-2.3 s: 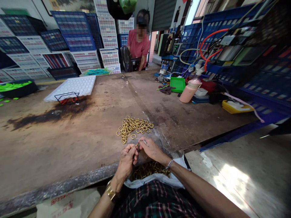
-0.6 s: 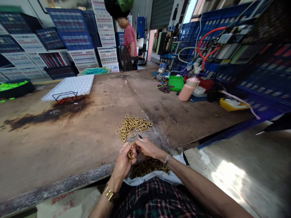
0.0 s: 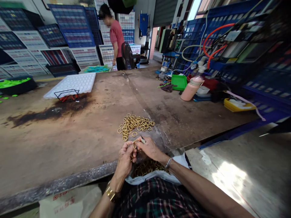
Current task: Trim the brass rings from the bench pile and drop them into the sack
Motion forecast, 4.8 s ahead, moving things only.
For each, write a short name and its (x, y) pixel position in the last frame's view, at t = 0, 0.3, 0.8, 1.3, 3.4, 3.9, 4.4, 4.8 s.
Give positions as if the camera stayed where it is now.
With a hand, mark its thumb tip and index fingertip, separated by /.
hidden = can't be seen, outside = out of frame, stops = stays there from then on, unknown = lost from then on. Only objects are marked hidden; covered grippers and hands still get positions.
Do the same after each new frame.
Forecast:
small trimming knife: (143, 140) (143, 140) (143, 140) (140, 146) hidden hidden (145, 141) (148, 141)
handful of brass rings: (132, 156) (133, 156) (133, 157) (134, 157) hidden hidden hidden (139, 156)
brass ring: (135, 134) (135, 134) (135, 134) (135, 134) hidden hidden (140, 146) (142, 145)
left hand: (134, 144)/(133, 144) (135, 144)/(133, 145) (137, 145)/(139, 149) (135, 145)/(137, 149) unknown

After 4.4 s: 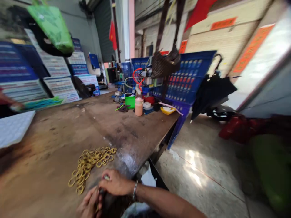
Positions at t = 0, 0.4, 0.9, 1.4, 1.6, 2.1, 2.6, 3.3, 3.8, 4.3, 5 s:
small trimming knife: (106, 178) (108, 176) (105, 186) (105, 186) (105, 186) (106, 171) (105, 164) (111, 164) (108, 168) (107, 170) (109, 172)
handful of brass rings: hidden (96, 207) (95, 207) (95, 207) (95, 208) (95, 211) (92, 210) (88, 208) (87, 208) (91, 206) (97, 204)
brass ring: (99, 190) (100, 187) (99, 186) (99, 188) (98, 188) (99, 187) (94, 192) hidden hidden hidden hidden
brass ring: hidden hidden hidden hidden hidden hidden hidden (104, 170) (101, 180) (100, 184) (101, 184)
left hand: (103, 188)/(101, 190) (100, 187)/(101, 191) (97, 187)/(98, 193) (98, 188)/(100, 190) (98, 188)/(99, 192) (98, 192)/(99, 196) (94, 189)/(95, 196) (90, 190)/(91, 194) (92, 188)/(91, 192) unknown
right hand: (101, 184)/(101, 183) (103, 180)/(103, 185) (108, 187)/(104, 188) (106, 186)/(104, 185) (107, 185)/(105, 184) (110, 171)/(106, 168) (109, 166)/(105, 163) (107, 166)/(105, 168) (104, 175)/(101, 174) (100, 178)/(100, 182) (102, 178)/(105, 185)

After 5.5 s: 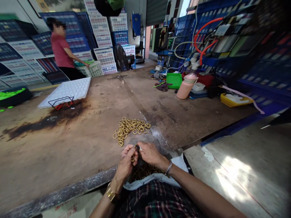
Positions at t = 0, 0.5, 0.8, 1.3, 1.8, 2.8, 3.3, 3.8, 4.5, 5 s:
small trimming knife: (140, 148) (140, 145) (149, 133) (146, 131) (145, 131) (142, 133) (145, 138) (151, 143) (147, 149) (147, 153)
handful of brass rings: (133, 159) (137, 174) (140, 187) (142, 183) hidden hidden hidden hidden hidden hidden
brass ring: hidden hidden hidden hidden hidden hidden (143, 140) (145, 151) (142, 159) (139, 157)
left hand: (135, 147)/(135, 151) (139, 152)/(138, 158) (146, 172)/(144, 175) (142, 172)/(142, 173) (144, 175)/(139, 174) (149, 183)/(147, 185) unknown
right hand: (142, 150)/(138, 150) (143, 147)/(140, 145) (148, 134)/(148, 132) (146, 132)/(146, 130) (146, 133)/(145, 129) (142, 135)/(142, 131) (146, 139)/(142, 137) (144, 149)/(144, 147) (142, 153)/(141, 153) (141, 153)/(143, 158)

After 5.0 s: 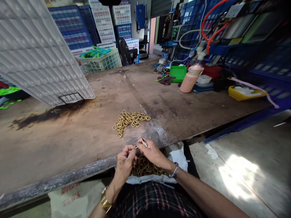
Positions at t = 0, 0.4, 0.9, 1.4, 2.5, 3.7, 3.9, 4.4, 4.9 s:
small trimming knife: (144, 143) (143, 144) (142, 146) (137, 151) (147, 134) (138, 149) (138, 140) (145, 119) (138, 142)
brass ring: (136, 147) (135, 149) (136, 148) (135, 149) hidden hidden hidden (130, 161) hidden
brass ring: hidden hidden hidden hidden (140, 137) (134, 147) (134, 149) (133, 152) hidden
left hand: (136, 149)/(136, 152) (136, 150)/(136, 154) (134, 150)/(135, 155) (134, 150)/(134, 156) (134, 145)/(135, 144) (133, 147)/(133, 152) (134, 150)/(135, 156) (133, 149)/(134, 149) (131, 143)/(130, 142)
right hand: (139, 143)/(140, 148) (136, 145)/(136, 149) (139, 147)/(136, 148) (141, 153)/(137, 151) (142, 134)/(142, 135) (140, 150)/(136, 148) (144, 141)/(141, 139) (145, 120)/(145, 119) (135, 142)/(135, 142)

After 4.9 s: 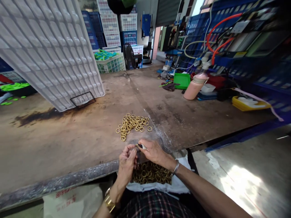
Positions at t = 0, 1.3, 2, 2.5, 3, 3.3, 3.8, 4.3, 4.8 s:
small trimming knife: (142, 147) (142, 147) (141, 151) (138, 153) (151, 127) (150, 132) (140, 143) (140, 143) (138, 147)
brass ring: (137, 147) (135, 153) (135, 151) (135, 153) (134, 155) hidden hidden hidden hidden
brass ring: (150, 129) (150, 129) (150, 129) (150, 129) (148, 130) (147, 131) (132, 148) (132, 150) (129, 149)
left hand: (136, 148)/(134, 147) (135, 152)/(136, 155) (132, 152)/(133, 157) (135, 154)/(136, 160) (134, 152)/(134, 151) (133, 149)/(132, 150) (132, 147)/(132, 150) (132, 149)/(134, 154) (128, 150)/(128, 155)
right hand: (140, 147)/(139, 147) (136, 150)/(136, 151) (138, 151)/(137, 154) (143, 153)/(139, 150) (150, 129)/(151, 126) (148, 133)/(146, 131) (135, 143)/(135, 147) (134, 145)/(137, 150) (134, 146)/(134, 151)

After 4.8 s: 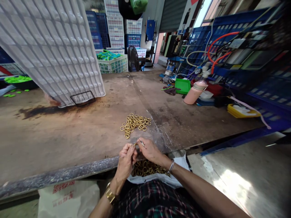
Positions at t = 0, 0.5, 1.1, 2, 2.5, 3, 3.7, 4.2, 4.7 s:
small trimming knife: (142, 144) (138, 147) (137, 147) (123, 122) (120, 125) (123, 122) (145, 140) (144, 142) (142, 146)
left hand: (134, 145)/(134, 150) (133, 146)/(133, 151) (133, 147)/(133, 153) (121, 147)/(123, 146) (120, 144)/(123, 150) (123, 142)/(124, 146) (138, 145)/(138, 148) stops
right hand: (138, 143)/(138, 148) (139, 149)/(137, 149) (139, 149)/(136, 149) (125, 124)/(125, 123) (124, 124)/(124, 126) (126, 123)/(124, 123) (138, 146)/(136, 146) (138, 143)/(139, 148) (140, 145)/(139, 148)

